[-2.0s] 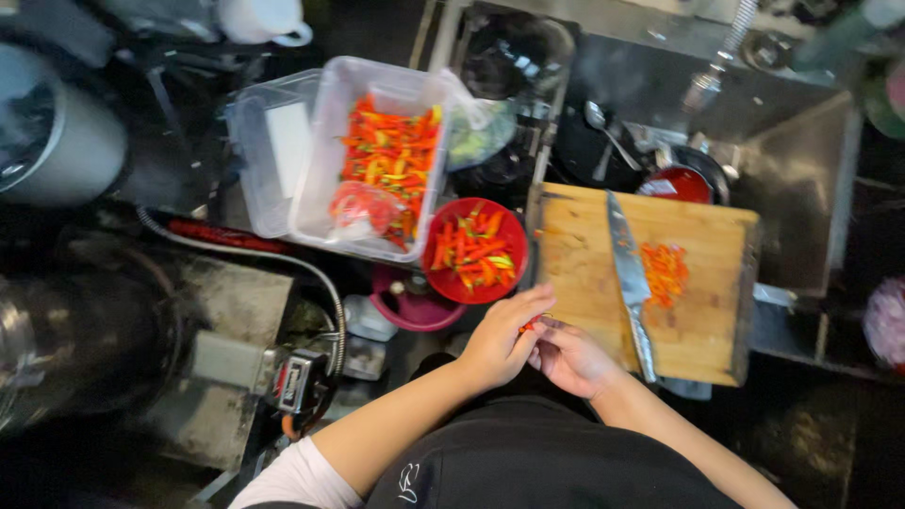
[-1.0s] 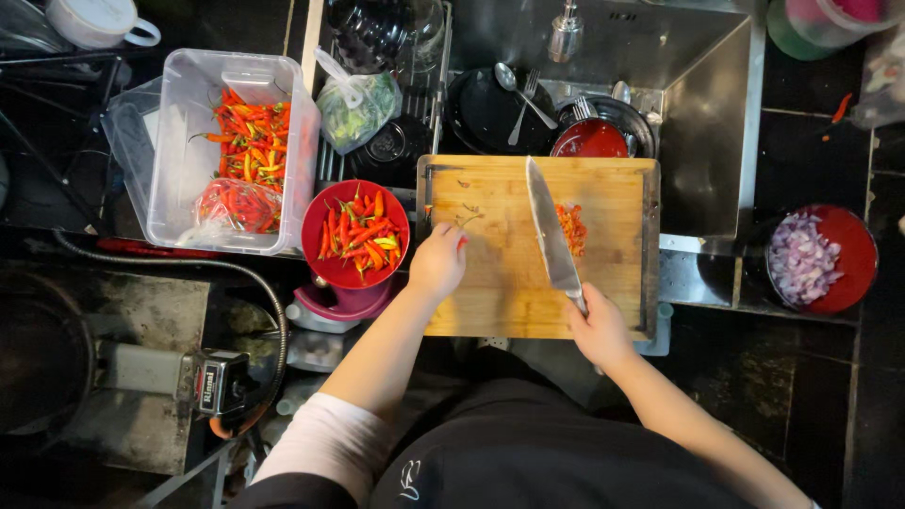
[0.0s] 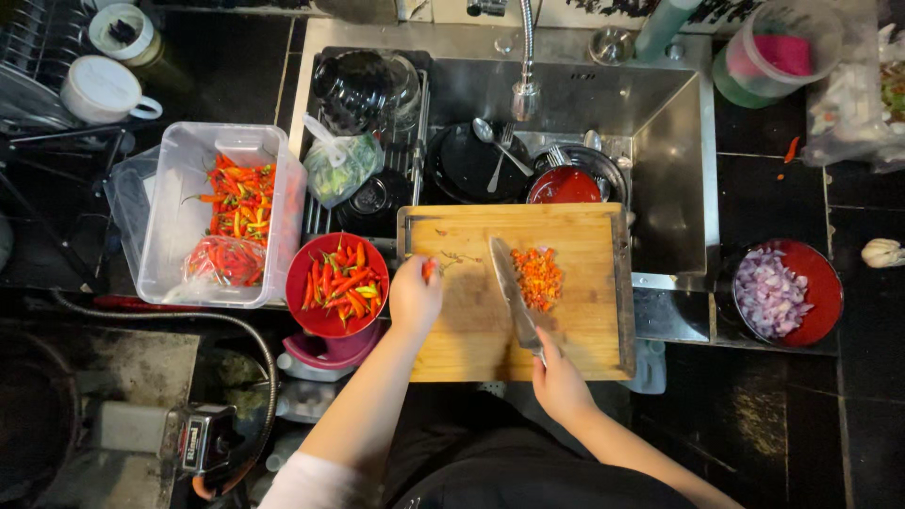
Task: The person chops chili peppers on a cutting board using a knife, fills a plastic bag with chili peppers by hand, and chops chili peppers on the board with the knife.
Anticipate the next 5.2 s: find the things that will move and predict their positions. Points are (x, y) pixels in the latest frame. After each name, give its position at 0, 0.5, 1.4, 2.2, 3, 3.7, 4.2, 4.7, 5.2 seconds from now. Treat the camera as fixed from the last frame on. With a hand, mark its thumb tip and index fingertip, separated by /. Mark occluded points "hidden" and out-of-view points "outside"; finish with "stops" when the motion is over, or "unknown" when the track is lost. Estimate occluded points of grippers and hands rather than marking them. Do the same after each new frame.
steel chef's knife: (516, 304) (533, 288) (524, 261) stops
small bunch of red chili peppers: (428, 269) (421, 345) (380, 359) (319, 384) (314, 399) (321, 397) (343, 370) hidden hidden
green chili stems: (455, 259) (455, 259) (455, 259) (455, 259) (434, 270) (445, 268) (639, 216) (887, 148) hidden
left hand: (433, 267)/(427, 260) (434, 339)/(429, 343) (396, 353)/(388, 359) (333, 374)/(332, 381) (326, 390)/(326, 398) (335, 388)/(333, 393) (372, 343)/(365, 349) (459, 313)/(464, 316) (466, 351)/(470, 354)
right hand: (537, 362)/(541, 330) (559, 350)/(557, 311) (532, 321)/(528, 275) (474, 244)/(458, 229) (447, 272)/(436, 258) (451, 270)/(462, 264) (464, 263)/(468, 270) (890, 118)/(889, 136) (901, 64)/(896, 70)

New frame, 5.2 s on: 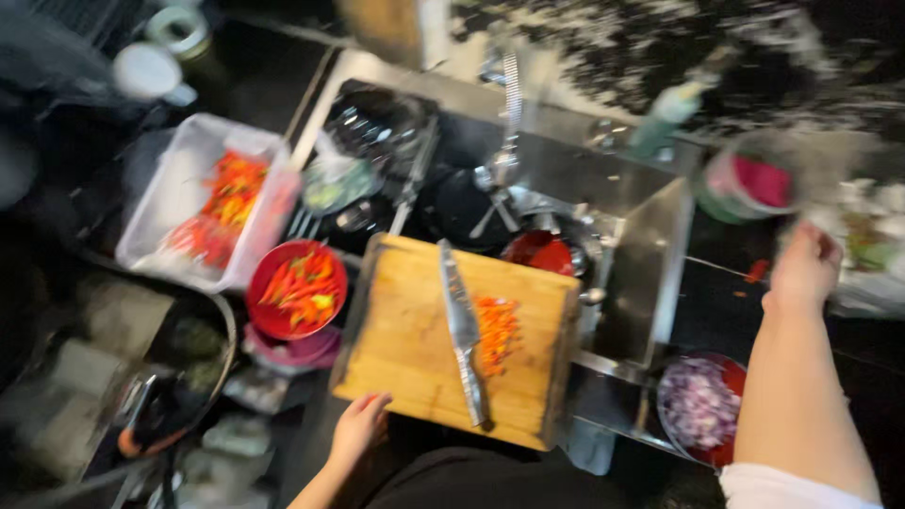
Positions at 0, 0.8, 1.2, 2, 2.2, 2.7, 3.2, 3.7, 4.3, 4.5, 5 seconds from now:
steel chef's knife: (464, 332) (464, 332) (464, 332) (441, 337) (450, 349) (449, 367) (443, 365) (428, 358) (427, 352) (421, 348) (426, 362)
small bunch of red chili peppers: hidden hidden (303, 365) (354, 360) (371, 360) (398, 354) (414, 356) (411, 357) (409, 353) stops
left hand: (384, 397)/(387, 401) (292, 380)/(293, 394) (301, 367)/(306, 372) (348, 368)/(356, 355) (368, 365)/(372, 350) (394, 365)/(399, 338) (405, 366)/(412, 351) (405, 364)/(409, 356) stops
right hand: (813, 219)/(814, 222) (410, 335)/(406, 327) (675, 283)/(672, 284) (435, 409)/(454, 384) (435, 410)/(455, 393) (447, 429)/(464, 416) (443, 419)/(453, 405) (432, 419)/(443, 418) (425, 409)/(436, 405) (431, 406)/(439, 404) (433, 418)/(441, 417)

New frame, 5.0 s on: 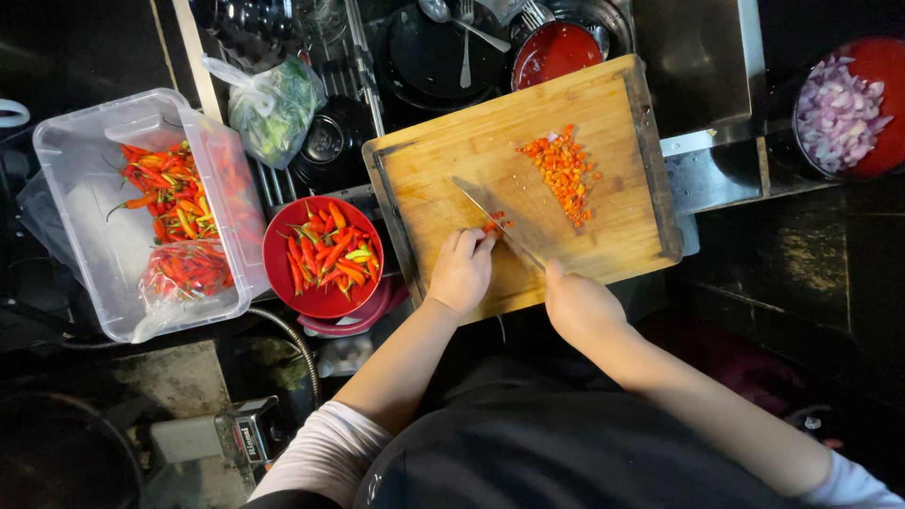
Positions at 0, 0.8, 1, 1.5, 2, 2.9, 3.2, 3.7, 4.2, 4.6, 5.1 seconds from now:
steel chef's knife: (511, 233) (513, 241) (495, 219) (499, 229) (504, 240) (501, 244) (503, 248) (499, 247) (493, 245) (494, 247) (494, 253)
left hand: (489, 249)/(492, 237) (490, 249)/(492, 242) (489, 250)/(491, 244) (485, 251)/(488, 242) (486, 252)/(488, 242) (478, 253)/(482, 242) (479, 253)/(479, 243) (475, 249)/(475, 249) stops
right hand: (549, 284)/(556, 280) (552, 285)/(555, 271) (536, 268)/(543, 261) (547, 278)/(552, 267) (552, 285)/(553, 277) (550, 283)/(552, 276) (554, 291)/(556, 274) (549, 292)/(555, 278) (542, 284)/(548, 279) (544, 281)/(551, 281) (541, 289)/(547, 281)

